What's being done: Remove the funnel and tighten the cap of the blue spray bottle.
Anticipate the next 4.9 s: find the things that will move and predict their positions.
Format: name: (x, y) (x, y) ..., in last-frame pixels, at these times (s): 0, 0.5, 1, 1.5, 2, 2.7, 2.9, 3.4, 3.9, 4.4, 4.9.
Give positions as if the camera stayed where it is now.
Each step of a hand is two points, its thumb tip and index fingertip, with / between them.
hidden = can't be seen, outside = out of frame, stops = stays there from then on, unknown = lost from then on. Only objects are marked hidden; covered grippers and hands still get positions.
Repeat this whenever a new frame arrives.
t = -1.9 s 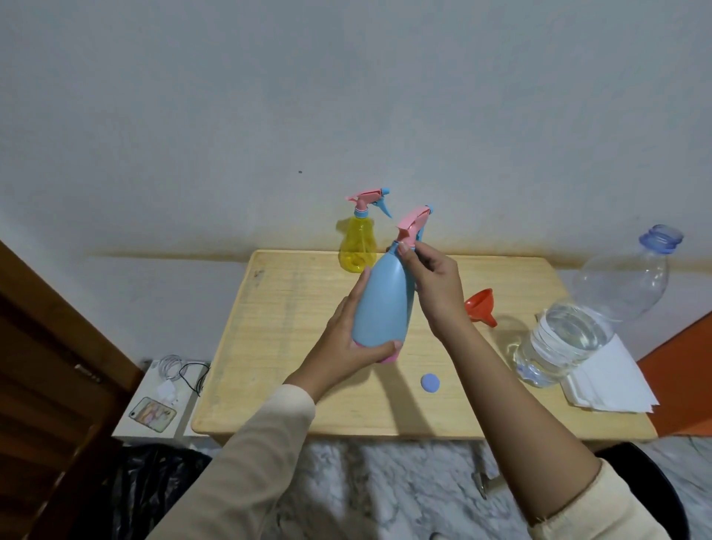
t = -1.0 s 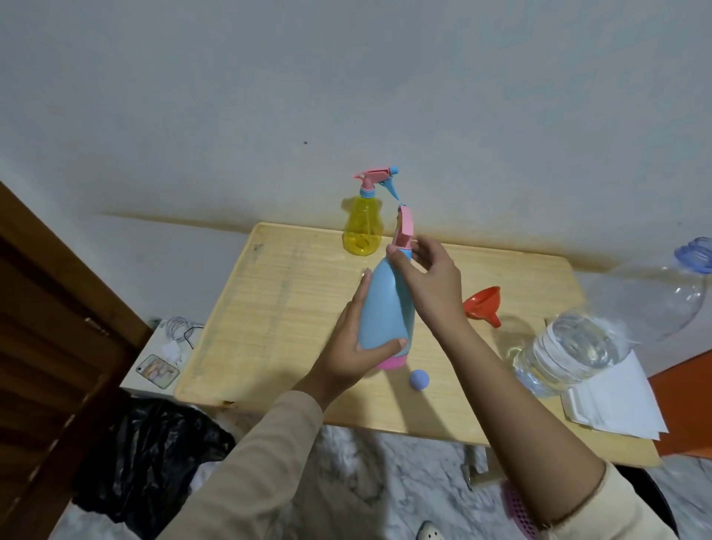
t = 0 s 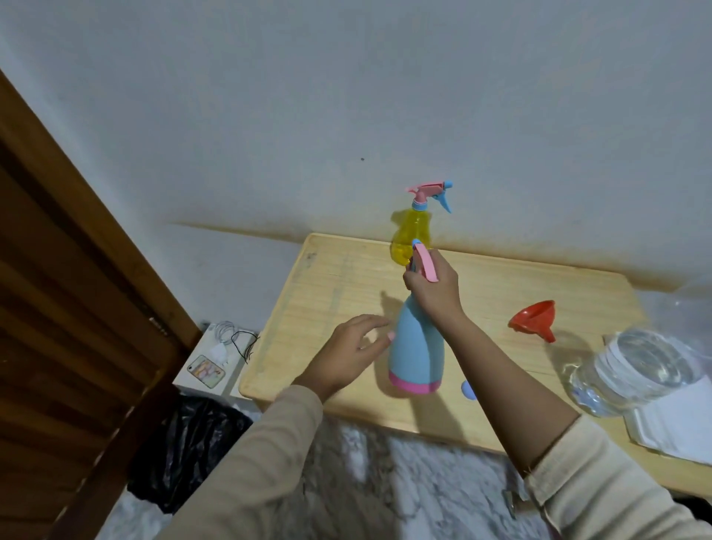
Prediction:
blue spray bottle: (418, 334) (427, 386) (410, 399) (403, 400) (400, 405) (414, 349) (434, 322) (491, 268) (499, 240) stops
left hand: (392, 333)/(392, 316) (352, 372)/(340, 373) (335, 381)/(328, 379) (332, 379)/(325, 379) (328, 380)/(323, 382) (382, 350)/(379, 357) (408, 339)/(426, 313) (506, 298)/(484, 265) (516, 254)/(502, 234) (507, 252)/(501, 233) (507, 249)/(500, 230)
right hand: (410, 275)/(411, 271) (403, 329)/(406, 325) (386, 333)/(392, 333) (378, 327)/(382, 332) (377, 331)/(386, 335) (409, 293)/(416, 290) (437, 263)/(445, 255) (490, 229)/(510, 216) (503, 217)/(529, 205) (509, 217)/(539, 209) (512, 218)/(539, 210)

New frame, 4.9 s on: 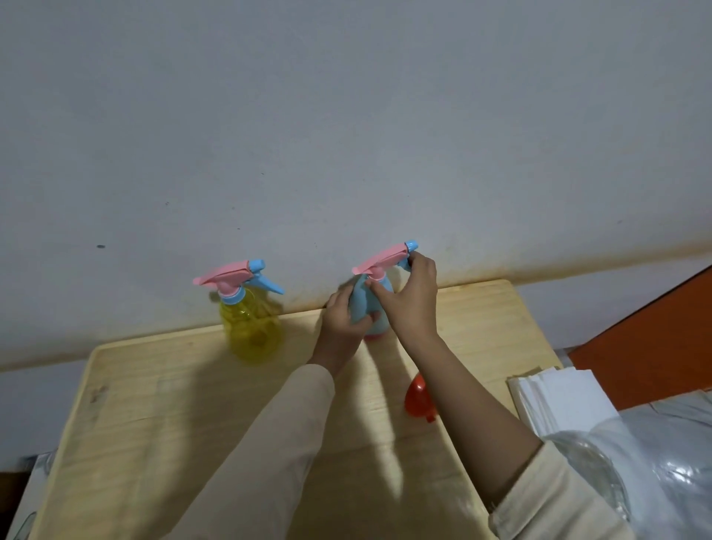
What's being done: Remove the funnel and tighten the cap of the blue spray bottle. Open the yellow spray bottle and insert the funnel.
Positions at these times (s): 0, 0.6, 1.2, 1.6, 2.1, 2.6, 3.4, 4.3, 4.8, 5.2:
yellow translucent bottle: (249, 327) (251, 327) (246, 325) (290, 372) (319, 440) (316, 449) (293, 456) (280, 450) (285, 456) (285, 462)
pink and blue spray head with tube: (233, 277) (233, 277) (254, 266) (299, 279) (330, 342) (343, 355) (417, 278) (337, 438) (351, 456) (351, 456)
red plastic funnel: (419, 399) (419, 399) (419, 399) (419, 399) (419, 399) (419, 399) (419, 399) (419, 399) (425, 392) (391, 386)
left hand: (377, 313)/(364, 281) (253, 352)/(226, 334) (259, 349)/(228, 304) (298, 396)/(272, 324) (349, 481)/(296, 389) (345, 482)/(296, 396) (316, 503)/(280, 417) (305, 473)/(257, 414) (304, 479)/(255, 417) (304, 482)/(253, 429)
right hand: (370, 276)/(401, 252) (287, 342)/(292, 320) (227, 284)/(237, 284) (285, 301)/(277, 313) (321, 374)/(338, 358) (322, 386)/(338, 362) (373, 290)/(363, 299) (346, 461)/(357, 444) (388, 410)/(449, 355) (359, 396)/(405, 349)

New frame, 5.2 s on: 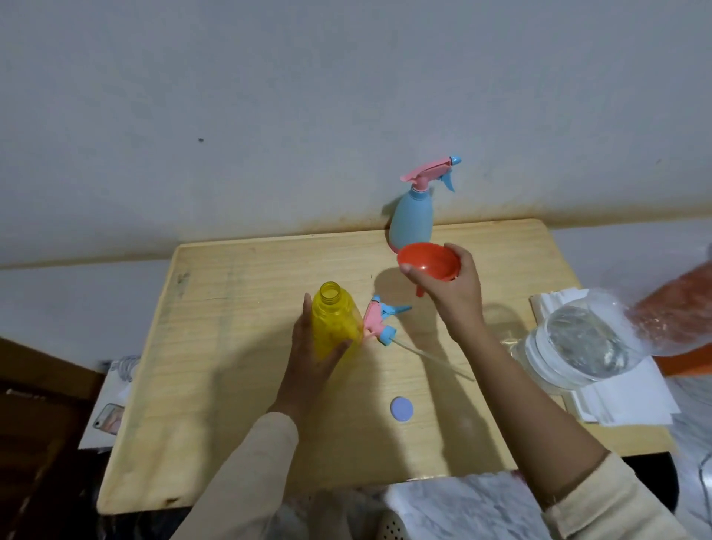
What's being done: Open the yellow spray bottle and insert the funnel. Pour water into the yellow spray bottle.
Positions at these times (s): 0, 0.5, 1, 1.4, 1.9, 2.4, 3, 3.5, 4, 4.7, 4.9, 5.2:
red plastic funnel: (428, 264) (334, 266) (327, 272) stops
large clear water bottle: (612, 334) (612, 334) (612, 334) (612, 334) (612, 334) (619, 335) (626, 326) (646, 282) (508, 338) (485, 336) (489, 324) (484, 314)
left hand: (351, 338)/(311, 295) (353, 336)/(311, 290) (353, 339)/(314, 310) (337, 360)/(322, 334) (495, 408)/(477, 352) outside outside outside (577, 306)/(494, 199) (442, 318)/(386, 293) (428, 312)/(377, 291) (413, 303)/(368, 287)
right hand: (402, 265)/(442, 240) (307, 292)/(344, 232) (300, 299)/(349, 230) (344, 313)/(380, 253) (546, 468)/(569, 426) (591, 384)/(628, 336) (588, 360)/(641, 303) (564, 322)/(688, 238) (480, 379)/(516, 260) (472, 371)/(472, 278) (470, 358)/(465, 269) (471, 342)/(462, 268)

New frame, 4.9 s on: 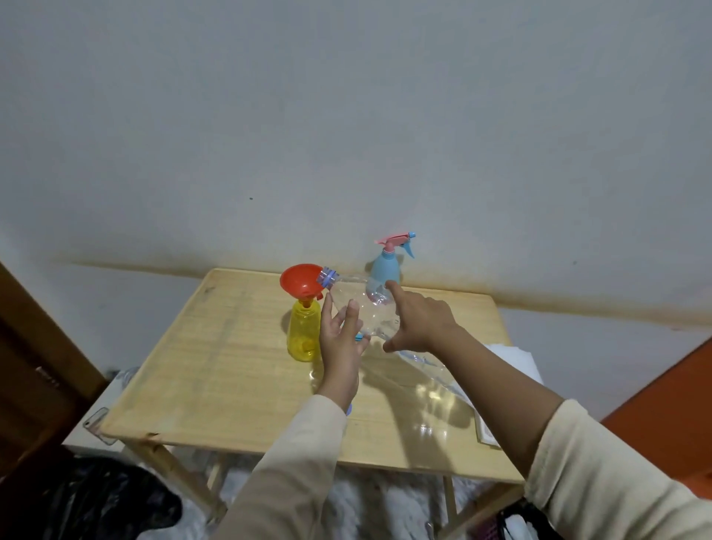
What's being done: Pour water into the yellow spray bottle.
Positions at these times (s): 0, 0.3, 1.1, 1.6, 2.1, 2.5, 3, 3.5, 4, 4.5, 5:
large clear water bottle: (403, 331) (401, 323) (420, 307) (421, 303) (420, 297) (420, 297) (420, 303) (420, 318) (481, 310) (475, 314) (474, 319)
left hand: (353, 301)/(330, 291) (346, 295)/(326, 289) (355, 290)/(344, 289) (356, 288)/(344, 288) (357, 284)/(344, 285) (355, 285)/(345, 286) (357, 288)/(344, 289) (398, 272)/(373, 253) (499, 278)/(482, 238) (499, 289)/(487, 248) (498, 301)/(487, 257)
right hand: (381, 344)/(388, 288) (383, 332)/(384, 285) (400, 318)/(393, 277) (402, 312)/(392, 272) (402, 306)/(393, 269) (402, 306)/(391, 267) (402, 315)/(393, 275) (406, 321)/(421, 264) (456, 312)/(504, 274) (460, 318)/(501, 285) (457, 325)/(496, 298)

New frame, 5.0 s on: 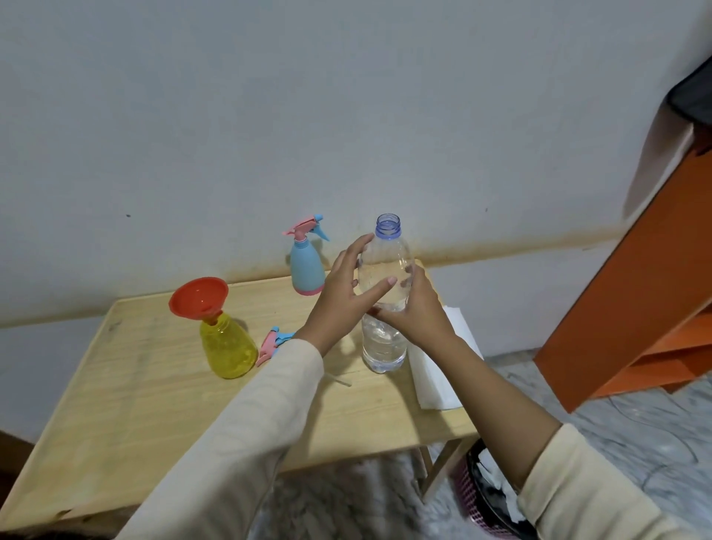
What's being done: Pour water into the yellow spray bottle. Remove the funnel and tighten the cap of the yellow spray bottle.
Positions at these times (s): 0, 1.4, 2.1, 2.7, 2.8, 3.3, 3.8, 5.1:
pink and blue spray head with tube: (270, 345) (270, 345) (270, 345) (270, 345) (270, 345) (270, 345) (270, 345) (275, 331)
red plastic funnel: (200, 298) (192, 297) (190, 291) (191, 293) (190, 293) (194, 286) (304, 319) (313, 323)
left hand: (394, 276)/(375, 232) (213, 343)/(203, 326) (217, 340)/(210, 326) (220, 339)/(212, 320) (220, 339)/(210, 320) (222, 340)/(209, 321) (221, 338)/(208, 322) (222, 345)/(205, 326)
right hand: (366, 308)/(403, 269) (166, 321)/(212, 261) (168, 313)/(199, 270) (176, 321)/(201, 267) (175, 321)/(201, 266) (183, 314)/(209, 262) (290, 337)/(329, 295) (270, 340)/(281, 331)

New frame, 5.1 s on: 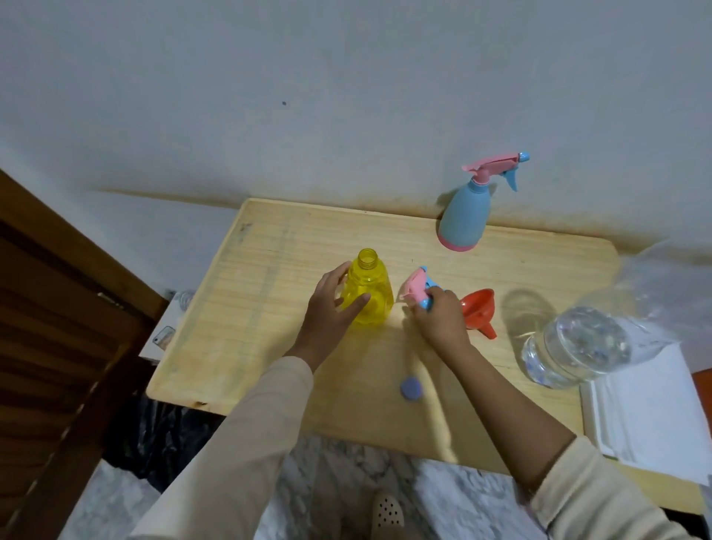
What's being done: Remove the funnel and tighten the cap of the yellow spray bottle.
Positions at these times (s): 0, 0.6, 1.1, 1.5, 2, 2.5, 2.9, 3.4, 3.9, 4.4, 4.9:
yellow translucent bottle: (367, 289) (368, 289) (368, 289) (367, 289) (369, 290) (378, 279) (368, 245) (352, 247) (366, 251) (368, 250) (370, 242)
pink and blue spray head with tube: (417, 287) (418, 115) (424, 96) (388, 170) (369, 230) (387, 195) (384, 124) (382, 83) (404, 84) (373, 76) (386, 74)
left hand: (368, 293)/(350, 263) (373, 294)/(356, 265) (372, 294)/(355, 265) (374, 294)/(356, 262) (395, 304)/(348, 263) (393, 302)/(360, 238) (388, 271)/(343, 191) (381, 276)/(324, 172) (400, 281)/(337, 171) (402, 277)/(339, 169) (399, 271)/(335, 163)
right hand: (413, 298)/(423, 289) (399, 151)/(406, 136) (410, 134)/(410, 122) (375, 204)/(378, 193) (363, 255)/(360, 235) (383, 219)/(377, 211) (379, 157)/(357, 155) (356, 140)/(349, 128) (398, 144)/(380, 112) (353, 144)/(393, 118) (380, 114)/(377, 111)

